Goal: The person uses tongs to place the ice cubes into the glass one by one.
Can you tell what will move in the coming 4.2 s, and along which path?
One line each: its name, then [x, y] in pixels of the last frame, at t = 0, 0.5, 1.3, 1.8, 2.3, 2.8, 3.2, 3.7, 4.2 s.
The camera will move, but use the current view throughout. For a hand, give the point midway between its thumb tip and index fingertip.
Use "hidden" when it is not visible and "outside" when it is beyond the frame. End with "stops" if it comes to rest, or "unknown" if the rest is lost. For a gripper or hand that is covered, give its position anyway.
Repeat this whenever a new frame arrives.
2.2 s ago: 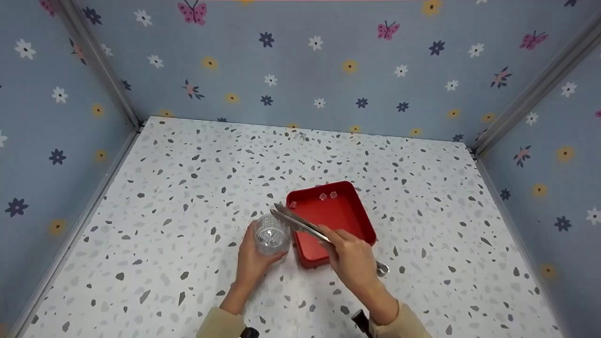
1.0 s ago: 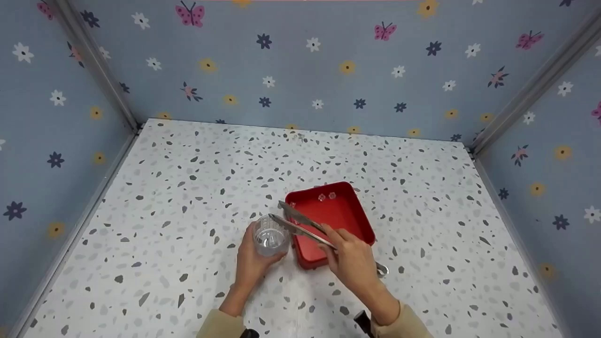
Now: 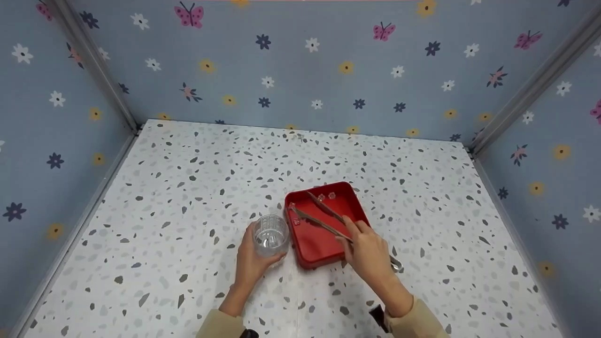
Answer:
metal tongs: [343, 230] [350, 226] [358, 216] [359, 214] stops
right hand: [332, 222] [343, 217] [351, 210] stops

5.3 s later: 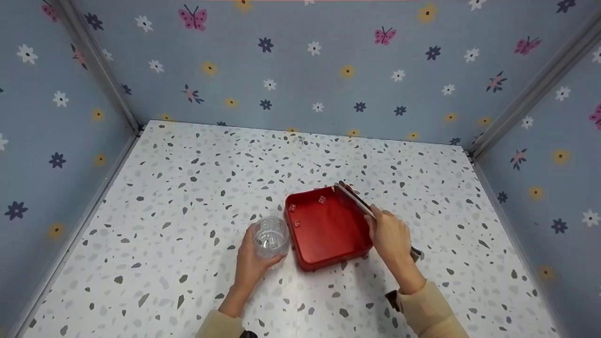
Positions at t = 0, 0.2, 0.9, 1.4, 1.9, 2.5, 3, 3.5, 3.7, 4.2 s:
metal tongs: [373, 216] [372, 216] [353, 224] [337, 230] [326, 236] [320, 241] [321, 238] [330, 235] [334, 233] [346, 228]
clear ice cube: [336, 187] [333, 186] [308, 194] [289, 202] [277, 212] [270, 217] hidden hidden hidden hidden
right hand: [361, 207] [360, 208] [343, 218] [328, 225] [315, 231] [308, 234] [310, 232] [318, 227] [323, 224] [335, 220]

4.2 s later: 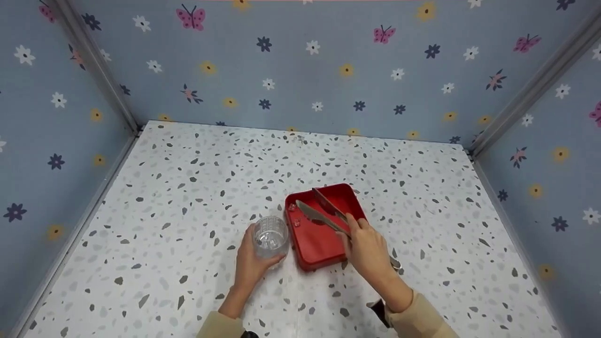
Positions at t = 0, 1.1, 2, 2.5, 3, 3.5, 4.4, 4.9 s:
metal tongs: [346, 227] [350, 224] [346, 222] [346, 220] [347, 219] [348, 219] [357, 220] [361, 221]
right hand: [335, 220] [341, 219] [337, 215] [337, 214] [336, 213] [337, 214] [346, 213] [348, 210]

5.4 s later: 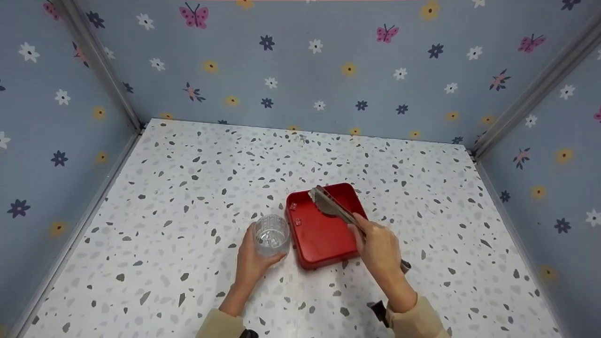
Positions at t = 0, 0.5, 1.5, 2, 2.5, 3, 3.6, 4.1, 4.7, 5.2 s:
metal tongs: [355, 223] [344, 229] [322, 241] [322, 242] [328, 237] [336, 232] [341, 231] [337, 233] [331, 235] [328, 232]
clear ice cube: [312, 194] [296, 199] [271, 214] hidden hidden hidden hidden hidden hidden hidden
right hand: [344, 215] [334, 223] [311, 235] [310, 234] [316, 229] [326, 224] [330, 222] [329, 224] [323, 229] [320, 225]

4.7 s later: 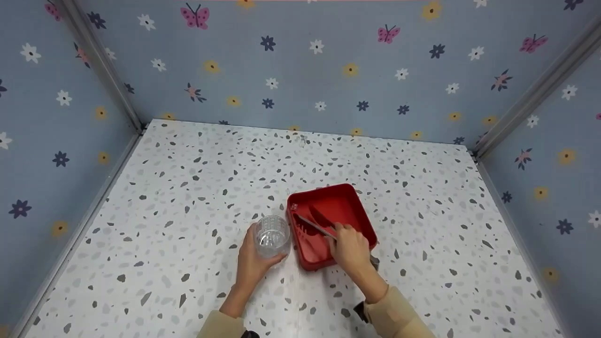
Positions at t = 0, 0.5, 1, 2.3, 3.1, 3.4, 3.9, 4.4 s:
metal tongs: [332, 236] [329, 233] [330, 232] [337, 231] [351, 229] [351, 228] [344, 228] [326, 235]
clear ice cube: [300, 223] [300, 223] [300, 216] [303, 210] [310, 198] [310, 195] [296, 194] [276, 202]
right hand: [324, 230] [321, 226] [321, 226] [326, 227] [338, 221] [340, 220] [331, 222] [313, 228]

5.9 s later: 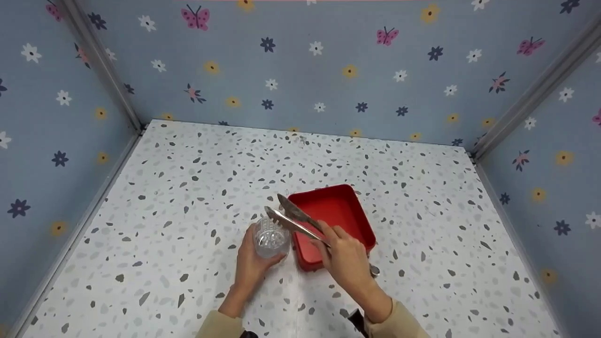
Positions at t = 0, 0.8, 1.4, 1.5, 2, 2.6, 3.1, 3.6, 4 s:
metal tongs: [320, 236] [336, 225] [340, 222] [339, 222] [335, 219] [331, 213] stops
right hand: [307, 228] [325, 218] [329, 216] [328, 216] [323, 216] [317, 211] stops

